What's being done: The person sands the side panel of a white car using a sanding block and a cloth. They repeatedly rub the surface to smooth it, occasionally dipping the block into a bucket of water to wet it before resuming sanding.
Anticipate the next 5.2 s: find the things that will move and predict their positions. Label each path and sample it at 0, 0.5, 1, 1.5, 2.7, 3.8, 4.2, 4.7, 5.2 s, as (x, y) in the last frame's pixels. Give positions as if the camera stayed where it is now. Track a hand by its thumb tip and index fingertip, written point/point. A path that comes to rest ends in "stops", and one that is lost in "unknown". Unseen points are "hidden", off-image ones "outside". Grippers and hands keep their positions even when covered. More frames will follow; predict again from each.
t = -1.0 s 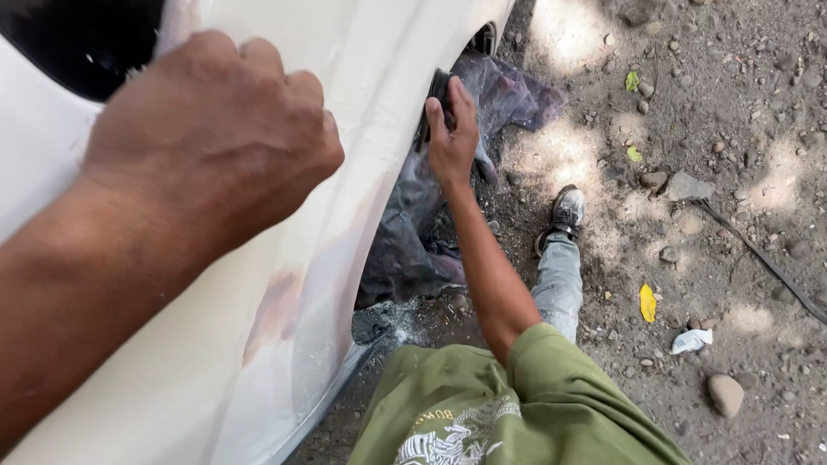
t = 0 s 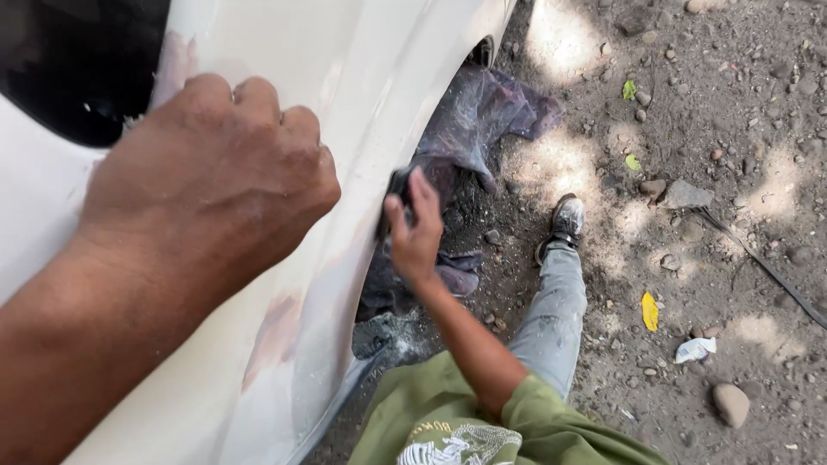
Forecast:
black sanding block: (397, 194) (424, 142) (444, 102) (419, 165) (413, 173) (450, 111) (466, 80) (429, 123) (436, 126)
grey cloth: hidden hidden hidden hidden (137, 155) (134, 191) (118, 209) (97, 246) (243, 75)
left hand: (265, 149)/(222, 173) (263, 150)/(216, 173) (250, 152)/(213, 176) (260, 153)/(218, 177) (249, 186)/(205, 207) (263, 198)/(220, 222) (279, 222)/(254, 188) (243, 246)/(238, 215) (324, 77)/(312, 81)
right hand: (402, 180)/(417, 157) (418, 145)/(426, 130) (431, 124)/(445, 107) (420, 155)/(433, 133) (407, 189)/(425, 123) (442, 132)/(465, 69) (457, 94)/(485, 36) (438, 112)/(447, 86) (438, 117)/(452, 103)

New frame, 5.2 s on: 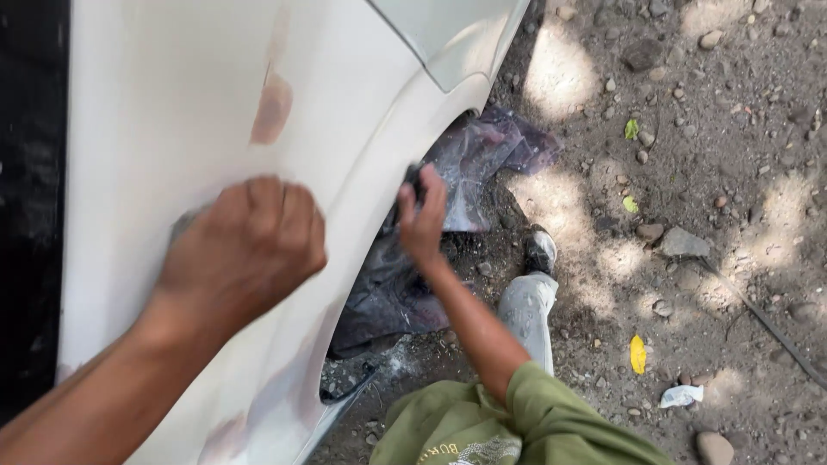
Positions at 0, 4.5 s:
black sanding block: (412, 183) (434, 93)
right hand: (413, 177)/(430, 158) (421, 114)/(442, 96)

